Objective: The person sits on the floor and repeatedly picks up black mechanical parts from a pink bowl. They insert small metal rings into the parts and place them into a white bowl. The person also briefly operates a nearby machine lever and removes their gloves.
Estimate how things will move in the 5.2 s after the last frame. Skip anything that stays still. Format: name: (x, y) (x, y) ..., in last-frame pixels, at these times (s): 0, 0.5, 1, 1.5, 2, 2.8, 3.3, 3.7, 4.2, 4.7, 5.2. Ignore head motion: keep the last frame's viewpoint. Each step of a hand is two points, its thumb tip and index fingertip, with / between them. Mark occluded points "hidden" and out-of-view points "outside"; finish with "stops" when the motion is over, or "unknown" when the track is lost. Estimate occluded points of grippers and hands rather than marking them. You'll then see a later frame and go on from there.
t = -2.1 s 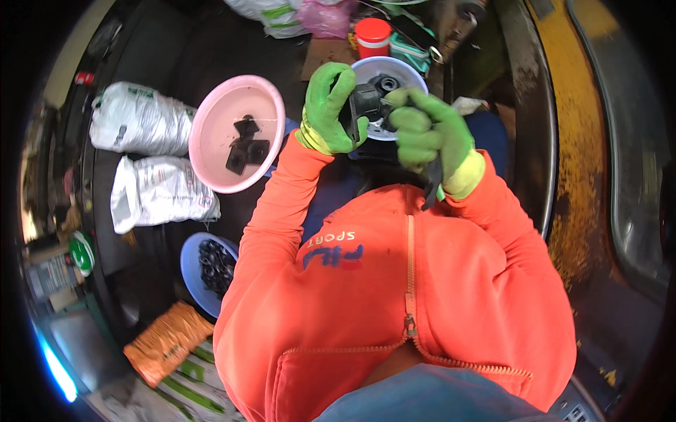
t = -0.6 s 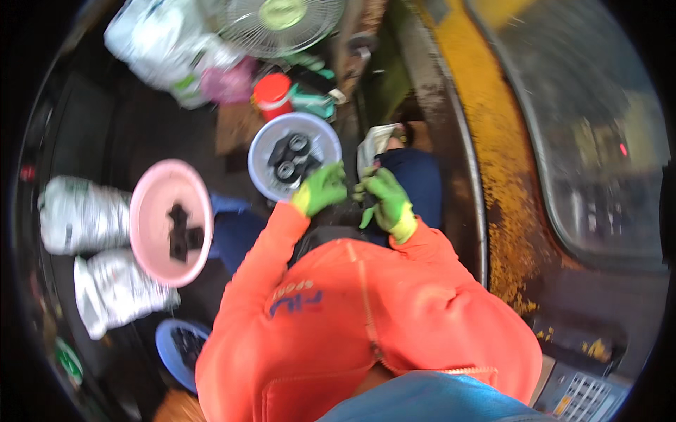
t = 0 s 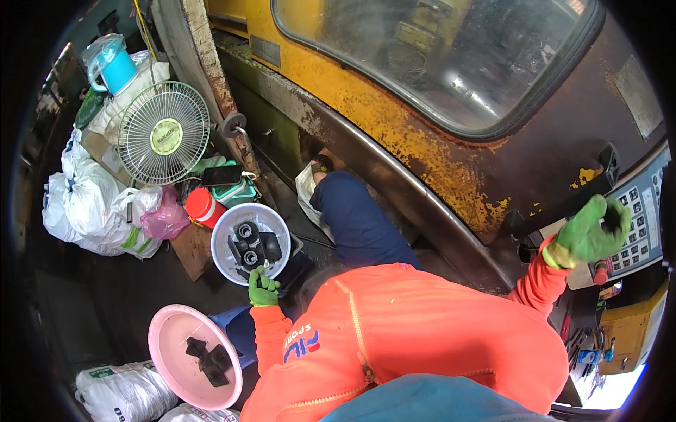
yellow sliding machine door with window: (444, 79) (383, 29) outside outside outside outside outside (293, 8) (294, 6) (301, 47) (395, 34)
black plastic horn-shaped part: hidden hidden hidden (499, 17) (500, 19) (517, 1) (240, 153) (200, 348) (199, 341) (200, 332) (200, 332)
thin trimming knife: (257, 277) (255, 268) (243, 273) (236, 252) (242, 221) (235, 205) hidden hidden hidden hidden (269, 273)
left hand: (253, 268)/(263, 264) (260, 260)/(264, 253) (239, 270)/(246, 263) (228, 252)/(232, 248) (257, 218)/(262, 214) (246, 196)/(258, 201) (227, 172)/(243, 169) (204, 349)/(210, 350) (198, 335)/(203, 338) (261, 262)/(265, 255) (263, 265)/(266, 268)
right hand: (590, 199)/(601, 191) (510, 88)/(496, 77) (334, 18)/(340, 18) (489, 19)/(488, 22) (495, 20)/(497, 25) (525, 18)/(520, 15) (294, 142)/(269, 142) (330, 18)/(338, 14) (339, 29)/(334, 28) (352, 84)/(370, 57) (400, 30)/(398, 16)

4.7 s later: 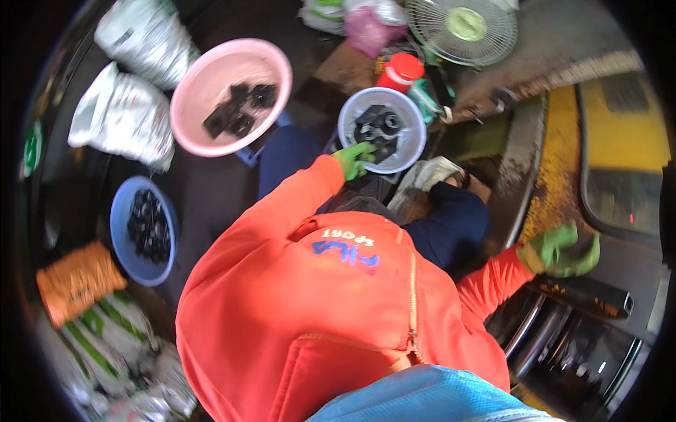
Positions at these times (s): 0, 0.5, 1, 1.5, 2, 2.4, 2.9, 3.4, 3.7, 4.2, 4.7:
yellow sliding machine door with window: (613, 190) (624, 267) (617, 307) stops
thin trimming knife: hidden (354, 157) (346, 148) (340, 146) (339, 149) (337, 147) (338, 146) (335, 146) (334, 146) (341, 141) (415, 194)
left hand: (369, 148)/(376, 150) (361, 149)/(358, 153) (356, 148)/(351, 153) (347, 150)/(340, 154) (346, 153)/(339, 157) (346, 153)/(340, 157) (347, 152)/(339, 154) (344, 153)/(337, 154) (343, 153)/(337, 154) (348, 144)/(348, 148) (409, 201)/(407, 202)
right hand: (579, 227)/(598, 239) (617, 261)/(627, 259) (588, 317)/(597, 313) (588, 346)/(602, 371) (587, 345)/(603, 366) (588, 347)/(603, 371) (590, 336)/(604, 359) (590, 337)/(604, 360) (590, 336)/(603, 357) (590, 346)/(592, 369) (435, 179)/(429, 169)

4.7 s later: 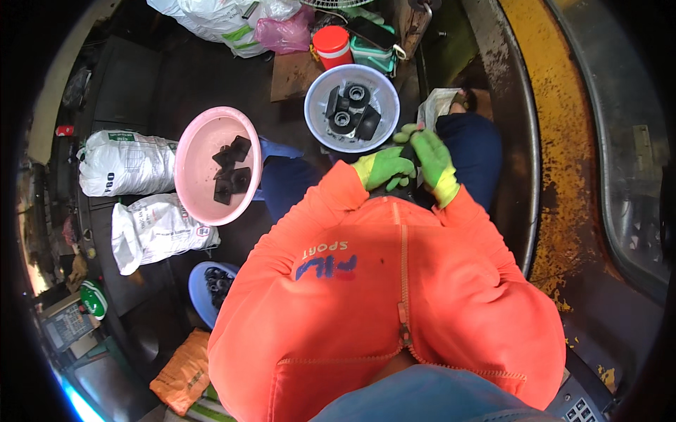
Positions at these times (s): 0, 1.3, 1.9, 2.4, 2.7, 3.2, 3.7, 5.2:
black plastic horn-shaped part: (333, 102) (380, 130) (399, 151) (396, 183) (407, 129) (398, 149) (386, 179) (382, 124)
thin trimming knife: (410, 160) (424, 158) hidden hidden hidden hidden hidden (410, 156)
left hand: (407, 172)/(409, 171) (398, 144)/(384, 108) (412, 161)/(405, 127) (383, 198)/(412, 176) (409, 152)/(408, 106) (412, 164)/(409, 131) (380, 193)/(412, 165) (381, 143)/(370, 81)
right hand: (420, 134)/(410, 126) (414, 127)/(400, 129) (386, 170)/(385, 137) (385, 191)/(371, 152) (381, 145)/(386, 112) (383, 175)/(379, 136) (387, 178)/(373, 143) (410, 117)/(398, 126)

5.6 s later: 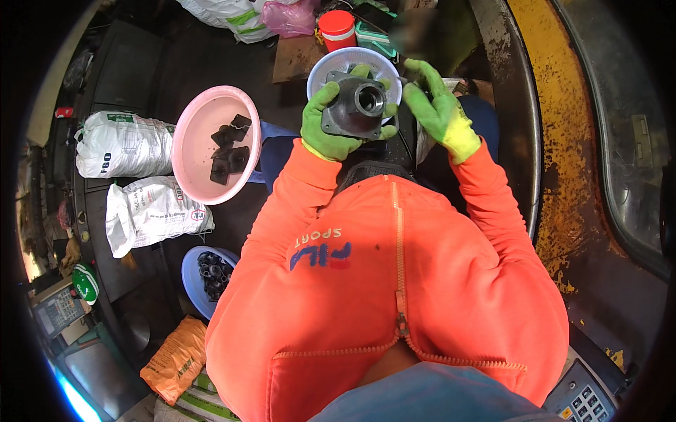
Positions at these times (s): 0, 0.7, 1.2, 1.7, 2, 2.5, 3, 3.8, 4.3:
black plastic horn-shaped part: (356, 107) (344, 98) (351, 92) (343, 96) (357, 104) (345, 106) (334, 90) (340, 104) (267, 230)
thin trimming knife: (418, 103) (395, 112) (403, 142) (420, 129) (408, 99) (390, 102) (380, 109) (407, 141) (434, 134)
left hand: (328, 84)/(372, 78) (326, 93)/(349, 60) (358, 112)/(343, 57) (360, 118)/(336, 84) (325, 130)/(326, 62) (322, 93)/(359, 76) (323, 105)/(336, 47) (346, 121)/(347, 80) (245, 226)/(255, 223)
right hand: (400, 95)/(400, 75) (388, 112)/(380, 98) (386, 112)/(374, 125) (403, 88)/(386, 106) (386, 100)/(372, 83) (392, 99)/(384, 88) (381, 113)/(373, 98) (382, 104)/(368, 121) (424, 93)/(420, 103)

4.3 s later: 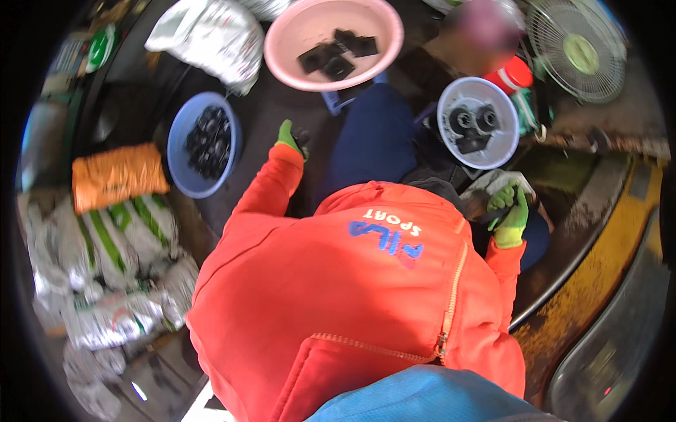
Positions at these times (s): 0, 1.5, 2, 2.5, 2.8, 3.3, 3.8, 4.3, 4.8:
black plastic horn-shaped part: (472, 143) (496, 164) (518, 185) (507, 187) (493, 195) (514, 184) (510, 188) (499, 194) (520, 177)
left hand: (285, 120)/(295, 125) (505, 177)/(521, 151) (527, 207)/(534, 172) (512, 207)/(529, 190) (488, 218)/(514, 211) (520, 204)/(533, 176) (521, 204)/(534, 180) (491, 218)/(518, 213) (515, 202)/(545, 169)
right hand: (521, 185)/(514, 188) (514, 181)/(509, 174) (505, 175)/(526, 160) (486, 190)/(513, 165) (478, 197)/(491, 167) (500, 174)/(524, 163) (483, 190)/(512, 159) (467, 198)/(486, 169) (495, 172)/(516, 152)

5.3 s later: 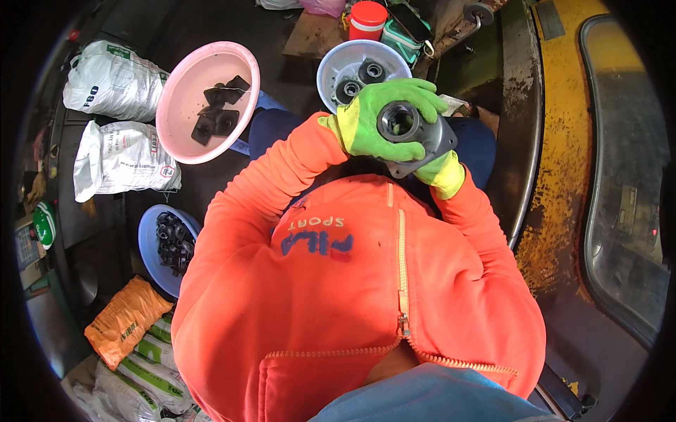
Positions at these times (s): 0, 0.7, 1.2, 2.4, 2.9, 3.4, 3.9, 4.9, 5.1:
black plastic horn-shaped part: (412, 133) (421, 113) (418, 126) (318, 55) (411, 96) (364, 104) (354, 97) (350, 83) (372, 98)
thin trimming knife: hidden hidden hidden (419, 140) (433, 141) (405, 106) (397, 111) (422, 122) (422, 98)
left hand: (416, 154)/(429, 121) (396, 138)/(437, 84) (426, 144)/(436, 108) (349, 51)/(363, 39) (363, 86)/(384, 61) (348, 77)/(375, 73) (346, 81)/(372, 57) (371, 124)/(327, 34) (341, 139)/(347, 41)
right hand: (386, 150)/(388, 115) (374, 132)/(389, 80) (391, 133)/(394, 98) (432, 102)/(406, 106) (436, 96)/(423, 76) (409, 110)/(404, 98) (395, 117)/(389, 102) (411, 89)/(392, 102) (400, 99)/(394, 81)

